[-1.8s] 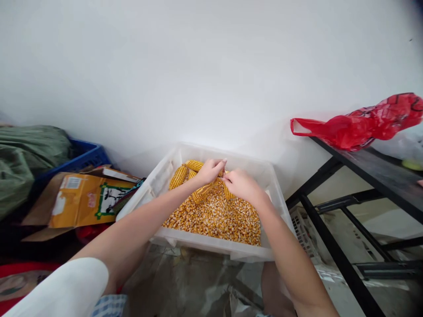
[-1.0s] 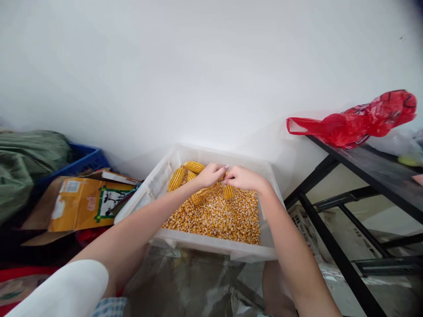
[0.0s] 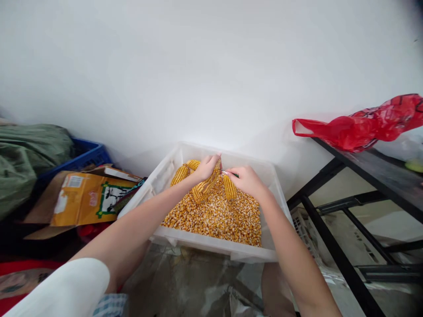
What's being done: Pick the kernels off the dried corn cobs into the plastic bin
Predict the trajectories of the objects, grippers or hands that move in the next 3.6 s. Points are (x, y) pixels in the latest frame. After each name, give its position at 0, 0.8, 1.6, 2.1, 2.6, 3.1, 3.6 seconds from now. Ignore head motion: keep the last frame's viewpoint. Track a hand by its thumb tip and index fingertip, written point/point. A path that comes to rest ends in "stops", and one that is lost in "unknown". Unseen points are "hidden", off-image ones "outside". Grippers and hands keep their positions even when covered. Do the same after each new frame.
long dried yellow corn cob: (210, 180) (211, 187) (210, 184) (210, 184) (215, 189) stops
green-handled metal pick tool: (231, 173) (236, 176) (234, 177) (232, 177) (239, 179) stops
left hand: (220, 154)/(222, 168) (230, 163)/(226, 178) (224, 158)/(225, 175) (224, 158)/(225, 173) (234, 170)/(227, 183) (235, 172)/(228, 185) (233, 173)/(229, 185)
right hand: (227, 174)/(225, 180) (230, 180)/(236, 188) (227, 182)/(228, 188) (227, 178)/(227, 186) (232, 185)/(236, 192) (233, 187)/(234, 192) (232, 187)/(232, 190)

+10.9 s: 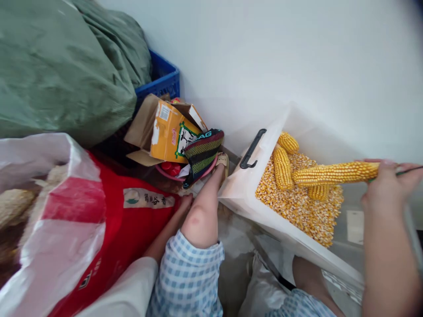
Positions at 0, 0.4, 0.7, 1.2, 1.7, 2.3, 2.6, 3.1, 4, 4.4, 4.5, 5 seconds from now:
long dried yellow corn cob: (337, 173) (335, 172) (347, 171) (363, 171) (348, 159) (348, 164) (343, 163) (354, 168) (342, 166) (340, 165) (336, 162) (329, 156)
green-handled metal pick tool: (401, 173) (408, 168) (412, 156) (404, 161) (375, 171) (342, 178) (362, 174) (371, 162) (344, 165) (330, 171) (325, 171) (317, 169)
right hand: (388, 161)/(400, 163) (389, 160)/(399, 167) (392, 152)/(390, 159) (412, 155)/(403, 150) (381, 168)/(360, 174) (341, 179)/(331, 184) (362, 172)/(345, 178) (375, 167)/(351, 168) (351, 169)/(338, 166) (332, 173)/(332, 168) (328, 175)/(329, 168) (317, 177)/(313, 173)

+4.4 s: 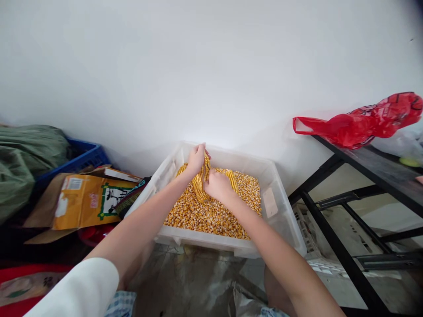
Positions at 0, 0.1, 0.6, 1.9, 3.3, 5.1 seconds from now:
green-handled metal pick tool: (208, 179) (206, 180) (205, 181) (206, 186) stops
left hand: (204, 143)/(208, 153) (202, 142)/(207, 152) (195, 142)/(201, 151) unknown
right hand: (208, 180)/(210, 176) (208, 182)/(210, 177) (206, 186)/(206, 184) (209, 190)/(211, 187) (204, 186)/(207, 187) (211, 200)/(208, 189)

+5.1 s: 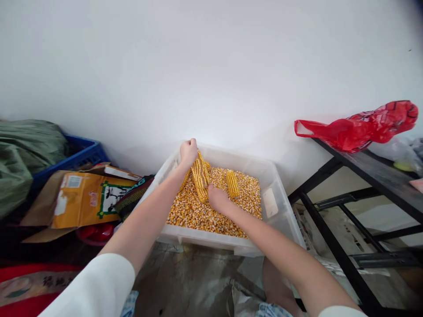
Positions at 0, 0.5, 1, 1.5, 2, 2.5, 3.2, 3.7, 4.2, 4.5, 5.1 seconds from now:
long dried yellow corn cob: (200, 173) (198, 173) (202, 172) (204, 172) (204, 172) (207, 172) (215, 180) (216, 184) (216, 187) (217, 188) (220, 187)
green-handled metal pick tool: (209, 188) (219, 194) (223, 202) (223, 202) (223, 202) (223, 202) hidden hidden hidden hidden hidden
left hand: (193, 141)/(197, 149) (188, 142)/(193, 148) (195, 145)/(198, 150) (198, 144)/(200, 149) (197, 145)/(200, 150) (201, 149)/(204, 152) (209, 151)/(210, 155) (213, 152)/(215, 159) (215, 153)/(217, 161) stops
right hand: (213, 200)/(210, 189) (217, 198)/(220, 200) (205, 191)/(203, 179) (203, 191)/(202, 179) (203, 190)/(204, 177) (205, 187)/(206, 177) (215, 183)/(211, 175) (214, 183)/(210, 175) (211, 184)/(212, 172) (214, 183)/(214, 166) (217, 179)/(214, 166)

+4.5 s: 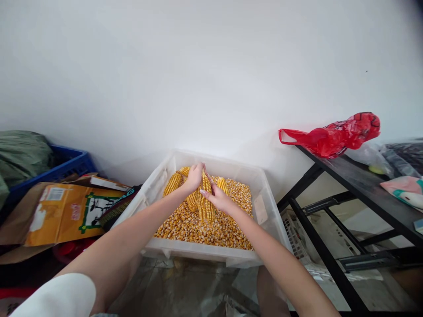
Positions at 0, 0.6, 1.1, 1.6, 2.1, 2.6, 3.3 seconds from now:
long dried yellow corn cob: (206, 196) (209, 196) (209, 197) (212, 203) (213, 204) (210, 198) (208, 197)
right hand: (201, 192)/(203, 174) (204, 187)/(203, 174) (204, 188)/(204, 174) (206, 186)/(204, 178) (209, 182)/(205, 176) (210, 178)/(205, 171) (208, 182)/(202, 174)

